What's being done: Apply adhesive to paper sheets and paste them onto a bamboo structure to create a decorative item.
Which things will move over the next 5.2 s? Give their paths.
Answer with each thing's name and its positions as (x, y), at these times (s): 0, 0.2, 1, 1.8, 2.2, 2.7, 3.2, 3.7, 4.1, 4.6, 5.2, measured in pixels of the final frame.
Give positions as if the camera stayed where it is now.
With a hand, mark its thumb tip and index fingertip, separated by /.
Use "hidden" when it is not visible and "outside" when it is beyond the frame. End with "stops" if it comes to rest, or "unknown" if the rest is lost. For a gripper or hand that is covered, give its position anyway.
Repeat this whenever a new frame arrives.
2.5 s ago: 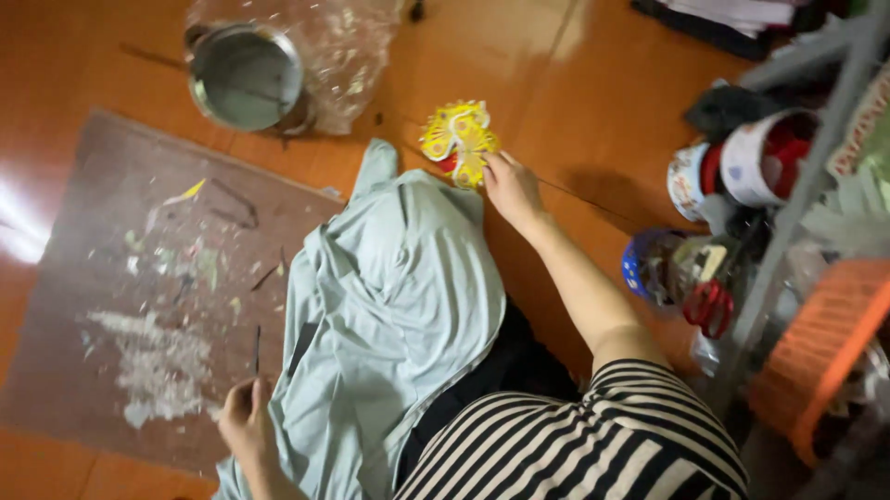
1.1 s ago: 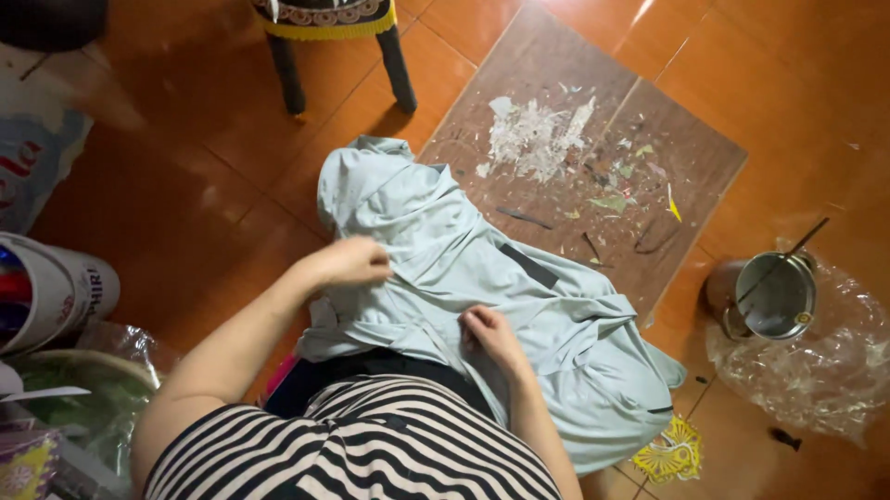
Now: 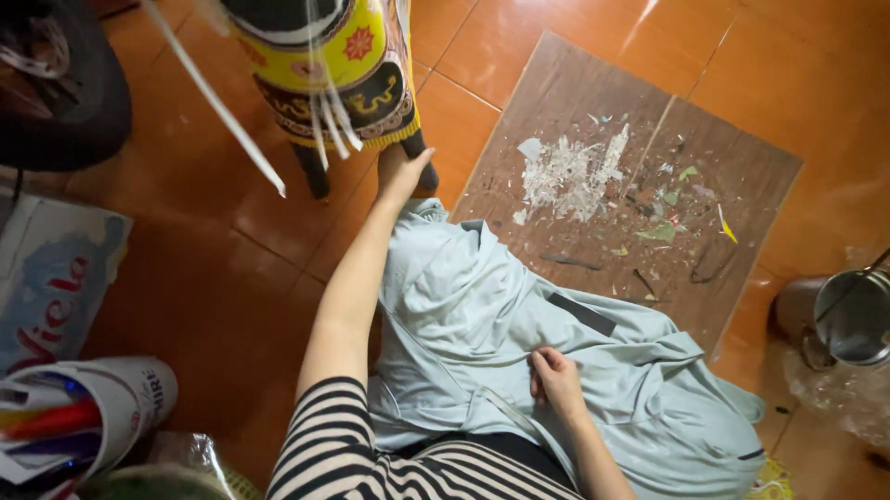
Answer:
decorated paper horse: (327, 62) (328, 64) (315, 47) (286, 63) (251, 75) (273, 59) (667, 74) outside outside outside outside
left hand: (434, 151)/(412, 144) (420, 172)/(409, 148) (409, 164)/(405, 156) (314, 242)/(303, 235) (294, 241)/(269, 225) (290, 239)/(288, 214) (513, 170)/(511, 140) (651, 260)/(673, 238) (597, 271)/(585, 266) stops
right hand: (534, 353)/(527, 363) (542, 360)/(534, 370) (548, 355)/(543, 367) (506, 300)/(498, 300) (369, 239)/(373, 193) (387, 241)/(397, 230) (626, 275)/(646, 243) outside outside outside outside

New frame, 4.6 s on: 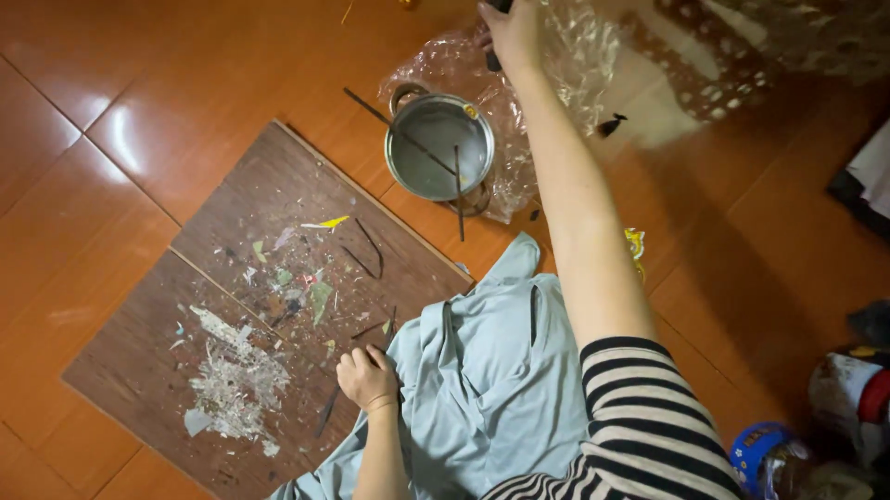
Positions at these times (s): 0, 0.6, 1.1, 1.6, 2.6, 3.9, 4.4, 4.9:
decorated paper horse: (494, 28) (484, 40) (495, 46) stops
small black scrap: (610, 125) (610, 125) (610, 125) (610, 125) (624, 155) hidden hidden hidden
left hand: (369, 344)/(367, 357) (367, 342)/(363, 355) (364, 342)/(360, 356) (365, 336)/(360, 349) (366, 330)/(360, 341) (347, 334)/(339, 347) (339, 336)/(331, 351) (349, 335)/(340, 345)
right hand: outside (478, 12)/(490, 14) (526, 61)/(544, 37) (639, 132)/(649, 117) (615, 143)/(615, 147) unknown

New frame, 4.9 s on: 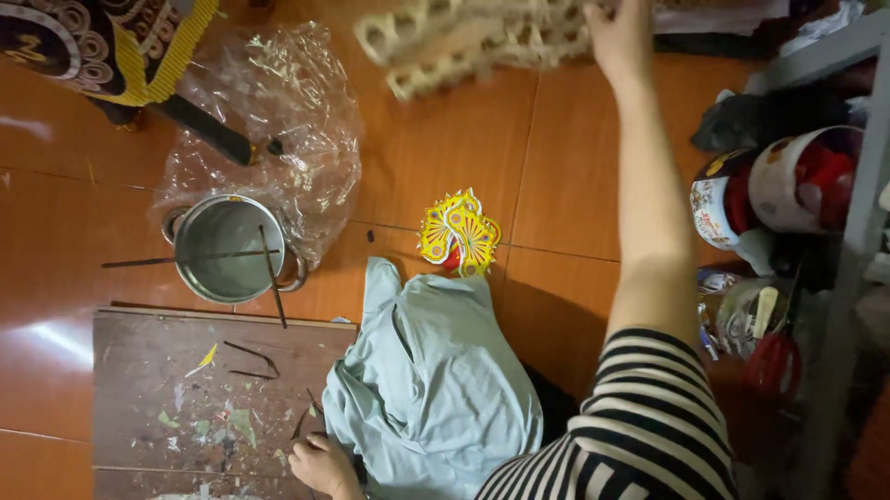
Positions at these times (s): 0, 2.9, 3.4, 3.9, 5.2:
woven bamboo frame: hidden (558, 153) outside outside outside
left hand: (309, 433)/(309, 446) outside outside outside unknown

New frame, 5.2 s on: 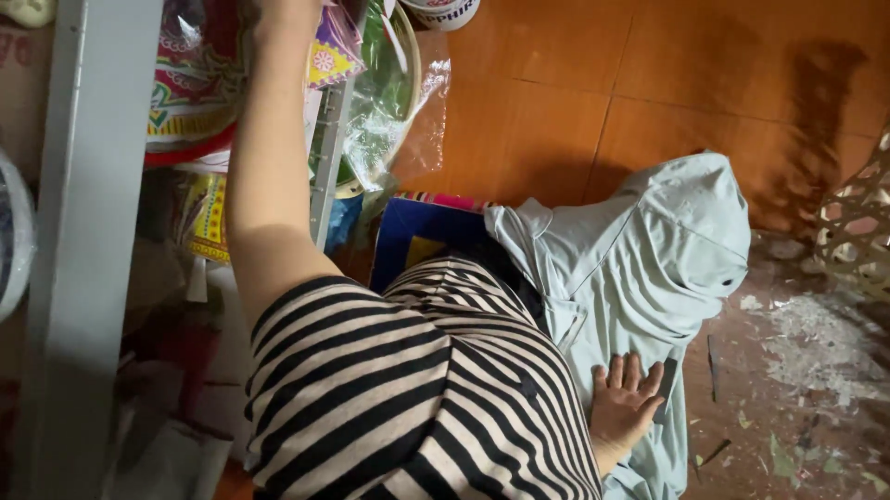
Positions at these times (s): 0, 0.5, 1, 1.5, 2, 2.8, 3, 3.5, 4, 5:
red plastic basket: (192, 97) (203, 55) outside outside (601, 1) stops
bundle of colorful decorative papers in plastic: (192, 76) (197, 24) outside outside (606, 45) (479, 9) (495, 9) outside outside outside
right hand: (664, 400)/(660, 364) (663, 365)/(665, 336) (627, 285)/(631, 265) (614, 301)/(617, 272) (635, 111)/(700, 87) (501, 103)/(508, 57) (551, 52)/outside (464, 63)/outside (488, 54)/outside (573, 14)/outside

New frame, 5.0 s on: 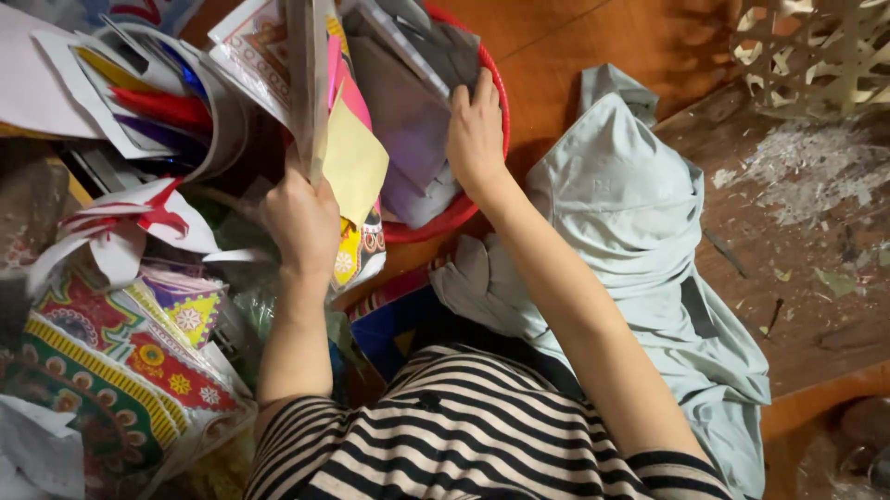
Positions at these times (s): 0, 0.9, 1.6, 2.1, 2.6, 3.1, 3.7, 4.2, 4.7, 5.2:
bundle of colorful decorative papers in plastic: (320, 132) (313, 119) (307, 114) (343, 112) (479, 167) (601, 368) stops
stack of grey paper sheets: (414, 104) (408, 99) (397, 100) (514, 107) (818, 337) outside outside outside outside outside
grey paper sheet: hidden hidden hidden hidden hidden hidden hidden hidden (879, 363) outside
left hand: (319, 170)/(305, 141) (321, 178)/(309, 164) (317, 173)/(302, 158) (342, 173)/(334, 154) (498, 186)/(482, 148) (658, 271)/(667, 232) (724, 329)/(735, 309) (734, 425)/(824, 398) (719, 292)/(717, 298) (743, 303)/(754, 310)
right hand: (463, 117)/(460, 101) (438, 127)/(446, 90) (432, 124)/(424, 96) (568, 149)/(569, 115) (772, 379)/(792, 356) (824, 459)/(853, 449) (778, 431)/(809, 443) (815, 424)/(811, 432) (730, 401)/(791, 404) (781, 422)/(809, 419)

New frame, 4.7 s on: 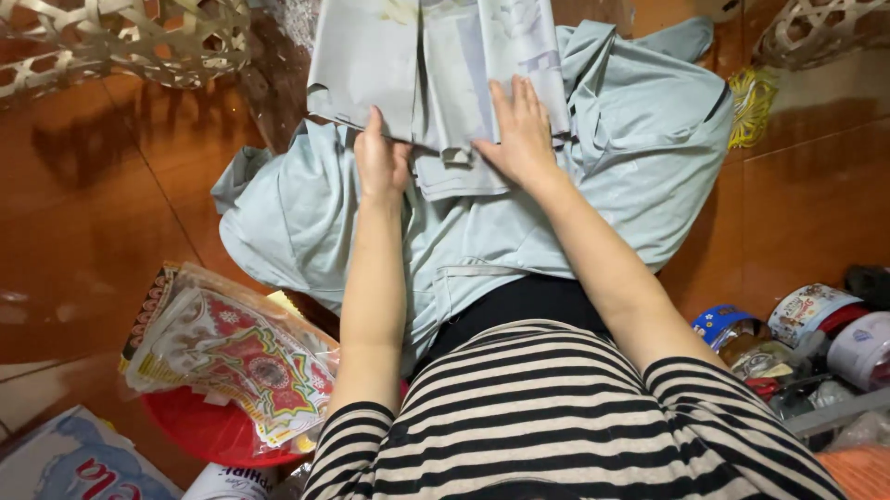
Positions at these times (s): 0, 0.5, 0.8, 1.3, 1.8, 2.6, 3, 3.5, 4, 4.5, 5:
stack of grey paper sheets: (473, 90) (486, 123) (508, 138) stops
grey paper sheet: (364, 62) (346, 74) (414, 75) (505, 110) (837, 105) (781, 242) stops
grey patterned paper sheet: hidden hidden hidden (424, 69) (381, 53) (423, 62) (425, 51) (485, 55) (512, 75) (470, 60) (397, 52)
left hand: (370, 107)/(389, 100) (357, 112)/(374, 96) (432, 130)/(423, 103) (418, 134)/(421, 98) (384, 103)/(392, 108) (394, 101)/(384, 68) (358, 106)/(366, 98) (345, 106)/(360, 93) (335, 105)/(338, 91) (379, 102)/(384, 86) (384, 135)/(393, 90)
right hand: (482, 134)/(497, 79) (483, 118)/(485, 91) (470, 77)/(468, 73) (568, 11)/(577, 24) outside (493, 117)/(499, 90) (555, 27)/(563, 21) (724, 36)/(728, 32) (773, 48)/(775, 38) (581, 67)/(586, 45) (367, 76)/(367, 67)

